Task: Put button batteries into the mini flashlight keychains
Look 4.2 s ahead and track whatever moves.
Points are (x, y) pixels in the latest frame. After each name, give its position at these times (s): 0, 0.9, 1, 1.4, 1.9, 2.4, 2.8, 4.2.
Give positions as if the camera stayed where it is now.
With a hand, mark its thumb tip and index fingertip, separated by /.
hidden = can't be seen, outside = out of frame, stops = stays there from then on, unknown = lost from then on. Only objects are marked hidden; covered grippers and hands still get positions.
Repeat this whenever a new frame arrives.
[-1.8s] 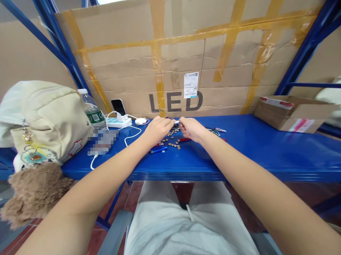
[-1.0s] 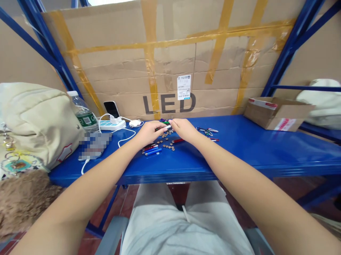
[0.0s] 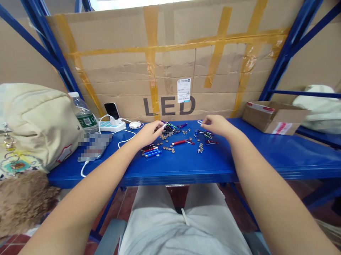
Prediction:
silver mini flashlight: (163, 127) (167, 131) (167, 130) (168, 133) (168, 135) (167, 132) (165, 131) (165, 126)
silver carabiner clip: (201, 123) (173, 131) (173, 131) (174, 131) (174, 130) (173, 129) (172, 128) hidden
left hand: (164, 128)/(165, 128) (172, 132)/(169, 136) (171, 131)/(168, 135) (171, 134)/(168, 139) (173, 135)/(168, 141) (173, 133)/(172, 138) (170, 130)/(170, 131) (151, 124)/(152, 125)
right hand: (203, 127)/(202, 128) (176, 137)/(178, 136) (176, 136)/(178, 135) (177, 134)/(180, 136) (177, 131)/(179, 134) (175, 132)/(177, 134) (176, 128)/(179, 135) (180, 134)/(181, 136)

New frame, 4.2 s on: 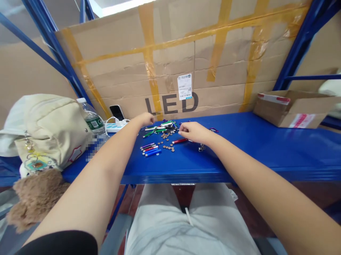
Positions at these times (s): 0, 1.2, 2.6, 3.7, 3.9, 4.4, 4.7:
silver mini flashlight: hidden (156, 132) (162, 136) (162, 137) stops
button battery: hidden hidden hidden (174, 151) (173, 150) (172, 144) (166, 138)
left hand: (153, 124)/(154, 124) (157, 135)/(159, 133) (164, 139)/(167, 138) (163, 141)/(165, 139) (163, 141)/(165, 139) (163, 142)/(166, 140) (165, 143)/(167, 141)
right hand: (180, 132)/(181, 135) (173, 145)/(170, 146) (172, 145)/(171, 142) (180, 149)/(171, 149) (178, 150)/(172, 150) (173, 144)/(172, 144) (168, 138)/(167, 138)

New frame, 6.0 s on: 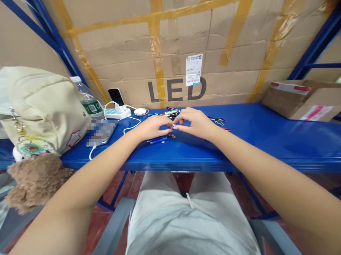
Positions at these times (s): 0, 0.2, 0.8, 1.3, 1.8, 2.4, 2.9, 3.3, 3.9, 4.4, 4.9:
silver mini flashlight: (170, 127) (170, 125) (165, 120) (166, 121) (173, 123) (175, 120) (176, 117) (178, 117) (177, 122) (177, 119) (169, 115)
metal end cap with key ring: hidden hidden (210, 132) (208, 130) (180, 119) (181, 117) (181, 115) (182, 117) hidden hidden hidden
left hand: (172, 130)/(173, 130) (170, 128)/(171, 128) (165, 124)/(165, 124) (167, 126)/(167, 126) (173, 126)/(176, 126) (173, 124)/(175, 127) (173, 120)/(176, 118) (173, 119)/(177, 117) (176, 124)/(180, 125) (174, 123)/(179, 122) (167, 118)/(171, 115)
right hand: (175, 126)/(175, 126) (180, 123)/(178, 119) (207, 130)/(210, 130) (205, 128)/(209, 129) (179, 119)/(182, 120) (180, 117)/(184, 121) (179, 114)/(184, 121) (180, 116)/(184, 121) (181, 118)/(184, 122) (178, 114)/(180, 122) (221, 123)/(224, 125)

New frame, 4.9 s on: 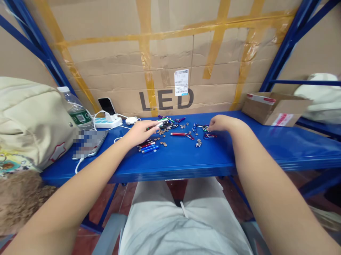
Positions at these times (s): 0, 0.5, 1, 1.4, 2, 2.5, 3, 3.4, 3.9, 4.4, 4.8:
silver mini flashlight: (159, 125) (160, 129) (157, 124) (162, 127) (160, 127) (161, 132) (164, 119) (165, 117) (162, 119) (162, 119) hidden
green mini flashlight: hidden hidden hidden hidden hidden hidden hidden hidden (142, 124) (148, 110) (162, 123)
silver carabiner clip: (208, 128) (207, 129) (187, 117) (171, 132) (169, 126) (169, 126) (174, 117) (173, 118) stops
metal end cap with key ring: hidden hidden (162, 120) (169, 124) (166, 124) hidden hidden hidden hidden hidden hidden
left hand: (158, 127)/(162, 124) (161, 131)/(164, 130) (160, 124)/(163, 127) (169, 128)/(163, 133) (166, 128)/(167, 131) (167, 134)/(164, 139) (169, 119)/(166, 126) (167, 115)/(166, 113) (142, 124)/(141, 125) (147, 114)/(149, 111) (163, 128)/(164, 125)
right hand: (208, 130)/(211, 132) (207, 133)/(213, 135) (188, 120)/(191, 125) (170, 131)/(176, 136) (171, 130)/(173, 129) (170, 129)/(172, 129) (182, 116)/(182, 120) (186, 118)/(185, 120) (183, 123)/(183, 126) (166, 144)/(167, 142) (168, 143)/(169, 143)

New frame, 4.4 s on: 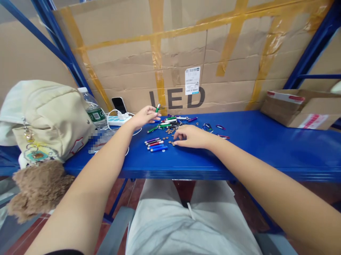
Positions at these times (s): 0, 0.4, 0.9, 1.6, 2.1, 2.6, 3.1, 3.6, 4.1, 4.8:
green mini flashlight: (158, 109) (171, 122) (174, 130) (166, 126) stops
button battery: (173, 145) (175, 143) (180, 127) hidden hidden hidden hidden hidden hidden hidden
button battery: hidden hidden (169, 144) (169, 144) (168, 144) (175, 128) hidden hidden hidden hidden
left hand: (157, 113)/(158, 110) (172, 127)/(173, 125) (172, 136)/(173, 133) (170, 131)/(172, 129) stops
right hand: (175, 144)/(175, 141) (177, 143)/(177, 143) (181, 129)/(181, 129) (174, 140)/(174, 139) (169, 144)/(171, 144) (177, 128)/(178, 129) (174, 134)/(173, 130) (172, 144)/(169, 143) (176, 126)/(176, 126) (178, 128)/(176, 124)

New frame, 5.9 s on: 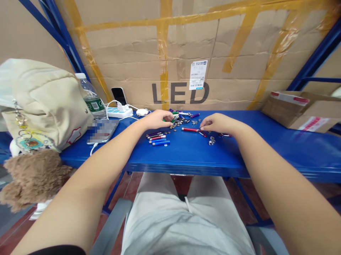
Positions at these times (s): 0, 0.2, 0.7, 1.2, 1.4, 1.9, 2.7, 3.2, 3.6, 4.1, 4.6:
green mini flashlight: (170, 119) (172, 120) (181, 123) (183, 120) (185, 117) (185, 115) (186, 117) (182, 117) (187, 115) (179, 114) (183, 118)
metal end cap with key ring: (201, 130) (196, 122) (188, 121) (190, 118) (191, 117) (191, 115) (192, 116) (191, 116) (194, 114) (186, 114) (190, 118)
left hand: (171, 125)/(171, 124) (173, 126)/(172, 126) (177, 126)/(181, 126) (181, 121)/(184, 120) (183, 119)/(184, 117) (182, 116)/(184, 115) (182, 116)/(183, 117) (183, 118)/(186, 116) (186, 117)/(187, 114) (178, 116)/(180, 114) (181, 119)/(182, 116)
right hand: (203, 129)/(202, 130) (198, 121)/(198, 122) (189, 120)/(188, 121) (189, 118)/(191, 119) (190, 116)/(191, 118) (190, 114)/(193, 117) (190, 114)/(193, 118) (188, 112)/(194, 122) (194, 106)/(196, 119) (212, 127)/(218, 130) (216, 127)/(214, 127)

